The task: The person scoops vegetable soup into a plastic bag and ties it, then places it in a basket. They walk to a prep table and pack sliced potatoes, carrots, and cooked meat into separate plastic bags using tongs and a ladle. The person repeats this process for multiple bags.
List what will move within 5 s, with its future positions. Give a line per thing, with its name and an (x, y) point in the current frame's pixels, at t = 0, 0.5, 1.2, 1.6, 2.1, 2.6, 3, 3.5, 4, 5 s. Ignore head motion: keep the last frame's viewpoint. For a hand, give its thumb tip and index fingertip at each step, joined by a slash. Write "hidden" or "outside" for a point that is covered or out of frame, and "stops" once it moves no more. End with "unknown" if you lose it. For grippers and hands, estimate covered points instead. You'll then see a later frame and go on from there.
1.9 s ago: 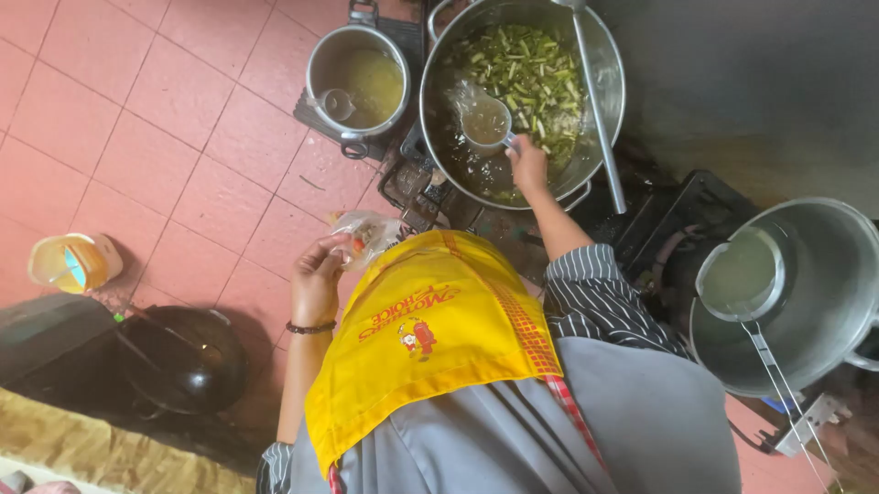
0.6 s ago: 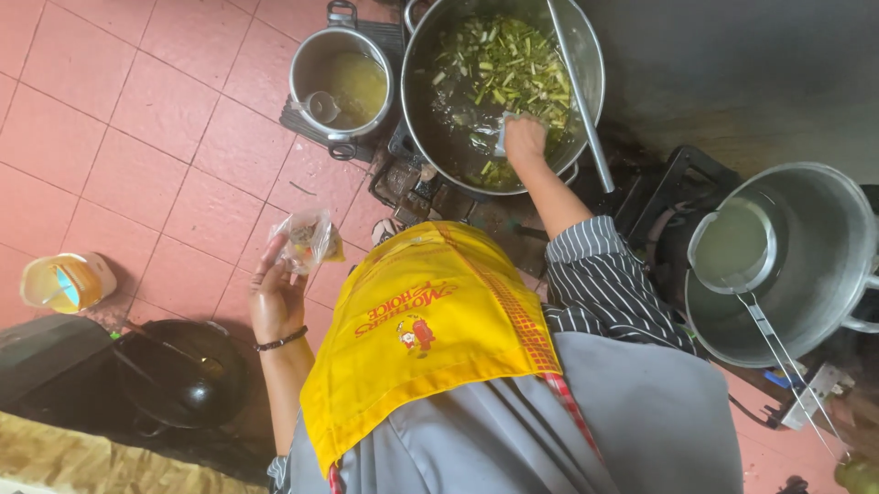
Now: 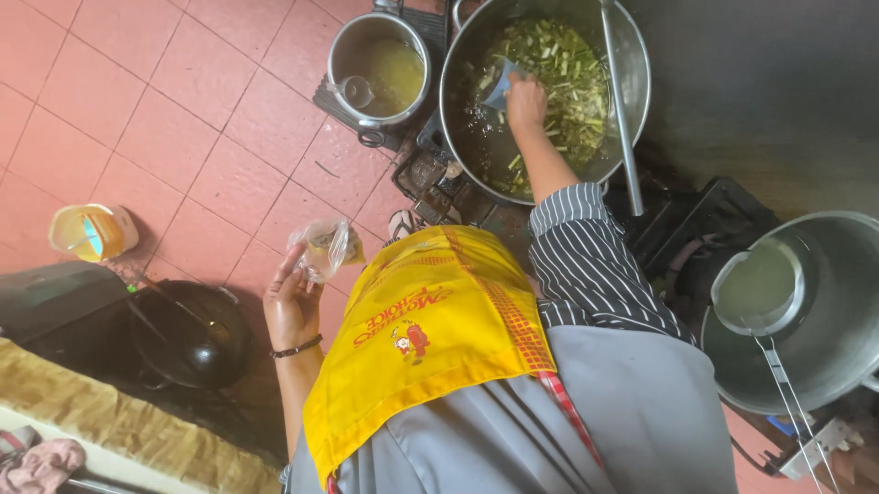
clear plastic measuring cup: (503, 85) (500, 99) (509, 138) (507, 118) (544, 115) (544, 128) (518, 136) (533, 125) (501, 112) (490, 226)
plastic bag of soup: (327, 248) (326, 244) (332, 241) (344, 231) (399, 181) (456, 121) (482, 128) (495, 139) (493, 158) (463, 176)
left hand: (299, 275)/(298, 250) (297, 271)/(297, 247) (308, 261)/(304, 235) (322, 249)/(318, 220) (378, 194)/(375, 157) (437, 129)/(450, 93) (476, 134)/(498, 106) (490, 123)/(507, 90) (491, 123)/(506, 93) (450, 169)/(479, 148)
right hand: (513, 90)/(514, 76) (530, 118)/(530, 99) (522, 139)/(527, 133) (527, 148)/(533, 143) (556, 163)/(564, 155) (570, 181)/(579, 171) (551, 174)/(560, 155) (556, 136)/(567, 119) (510, 118)/(517, 116) (503, 160)/(499, 148)

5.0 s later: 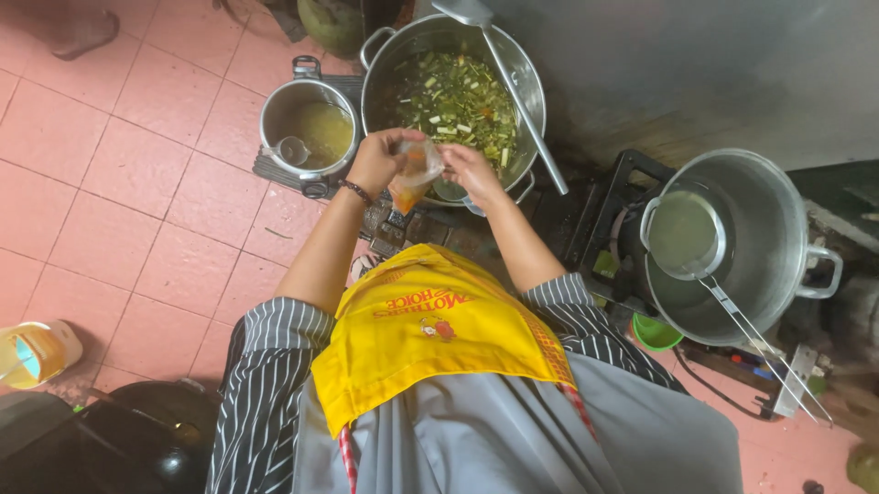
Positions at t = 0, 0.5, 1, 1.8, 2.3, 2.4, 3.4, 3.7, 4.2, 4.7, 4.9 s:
plastic bag of soup: (413, 172) (403, 182) (398, 183) (298, 108) (259, 165) (254, 152) outside (503, 171) (345, 138) (370, 177) (369, 179)
left hand: (400, 163)/(421, 140) (368, 155)/(378, 145) (370, 142)/(377, 147) (254, 25)/outside (214, 6)/(248, 35) (213, 3)/(243, 33) unknown
right hand: (445, 152)/(439, 144) (426, 157)/(434, 148) (428, 144)/(409, 133) unknown

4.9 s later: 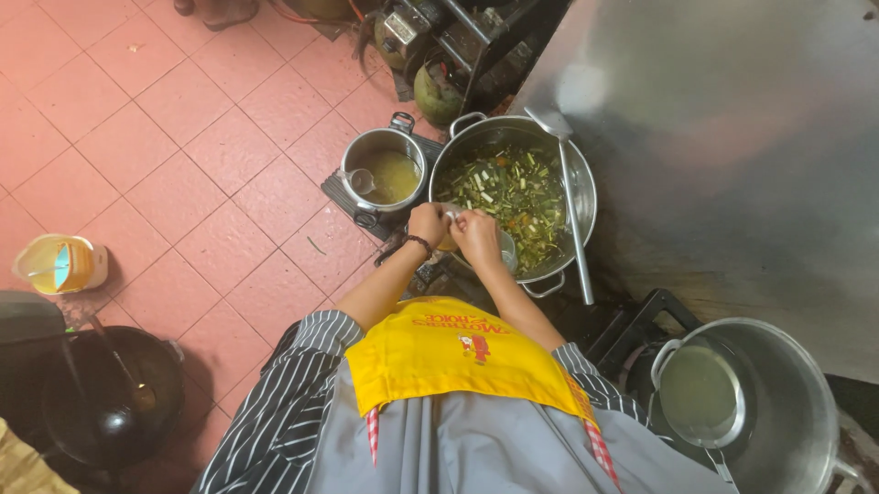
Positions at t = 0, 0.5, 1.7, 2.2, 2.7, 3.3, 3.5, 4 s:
plastic bag of soup: (448, 232) (445, 239) (447, 259) (210, 367) outside outside outside outside
left hand: (447, 219)/(443, 219) (449, 228)/(446, 229) (444, 235)/(446, 241) outside outside outside outside outside
right hand: (451, 225)/(460, 225) (454, 231)/(453, 228) (454, 214)/(460, 232) (255, 318)/(262, 327) outside outside outside outside

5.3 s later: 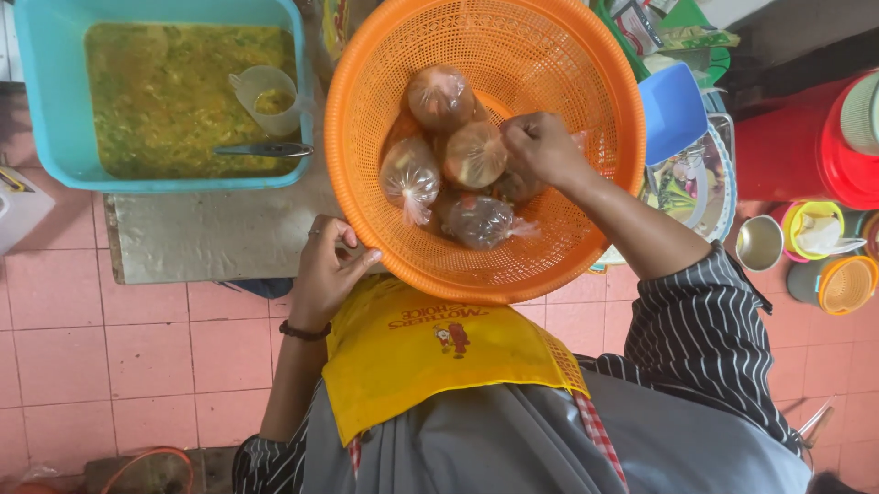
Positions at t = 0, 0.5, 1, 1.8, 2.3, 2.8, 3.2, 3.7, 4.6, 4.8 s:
plastic bag of soup: (474, 154) (514, 137) (521, 108) (489, 125) (492, 129) (492, 129) hidden hidden hidden hidden
left hand: (381, 250)/(350, 246) (377, 254)/(352, 244) (432, 115)/(439, 94) (438, 66)/(448, 24) (286, 254)/(285, 218) (238, 486)/(263, 452) (264, 477)/(262, 459) (152, 467)/(159, 451) outside outside
right hand: (509, 134)/(505, 151) (589, 84)/(571, 95) (580, 74)/(585, 96) (515, 97)/(512, 118) (449, 278)/(426, 233) (280, 421)/(271, 412) (260, 390)/(244, 387) (30, 414)/(55, 419) outside outside

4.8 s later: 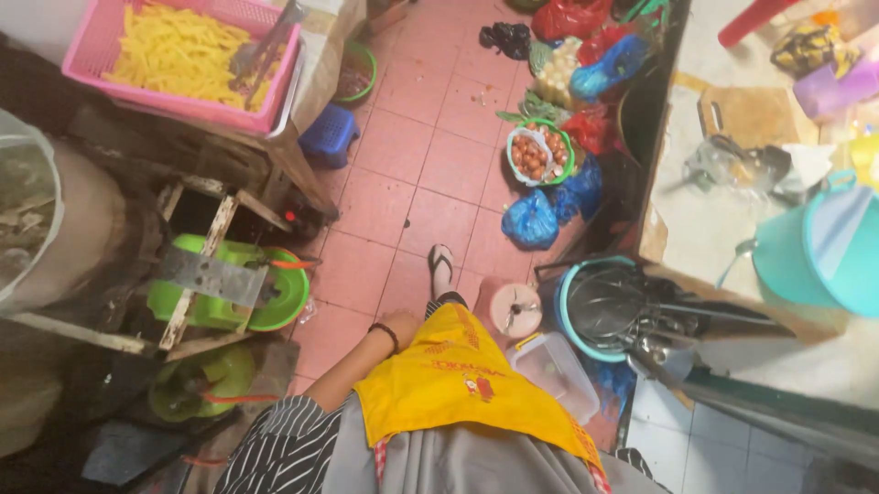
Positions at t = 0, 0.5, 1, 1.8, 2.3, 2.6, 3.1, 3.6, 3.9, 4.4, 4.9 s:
left hand: (411, 326)/(414, 327) (394, 149)/(389, 153) outside outside outside outside outside outside outside/(266, 4) outside outside
right hand: (514, 353)/(518, 343) (523, 145)/(525, 148) outside/(416, 8) outside outside outside outside outside outside outside outside

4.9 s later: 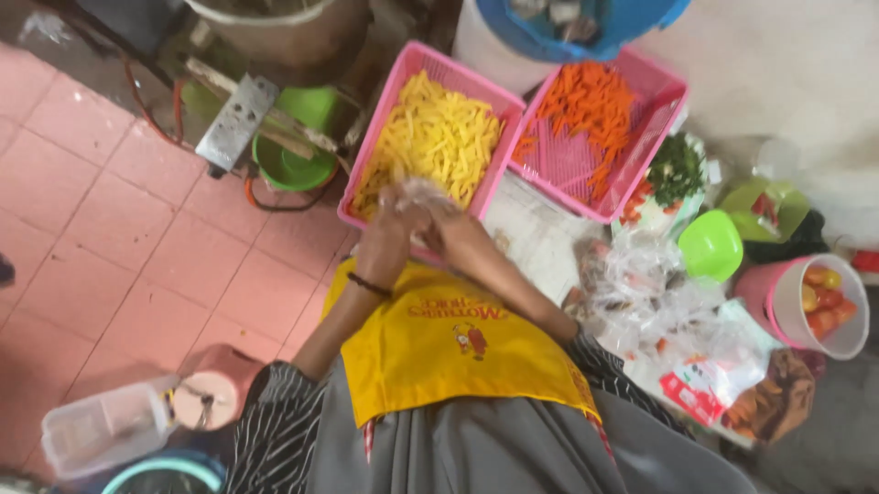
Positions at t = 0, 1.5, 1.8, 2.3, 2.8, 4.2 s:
clear plastic bag: (416, 200) (308, 187) (295, 169) (333, 163) (335, 168) (311, 183)
metal serving spoon: (432, 205) (432, 205) (428, 207) (390, 213) (415, 209) (405, 212)
left hand: (404, 209)/(405, 204) (280, 193)/(287, 177) (282, 189)/(260, 164) (333, 184)/(307, 159) (307, 186)/(302, 153) (290, 202)/(288, 166)
right hand: (425, 236)/(427, 216) (482, 168)/(486, 148) (447, 245)/(452, 235) (423, 234)/(424, 231) (448, 230)/(448, 228) (441, 227)/(442, 227)

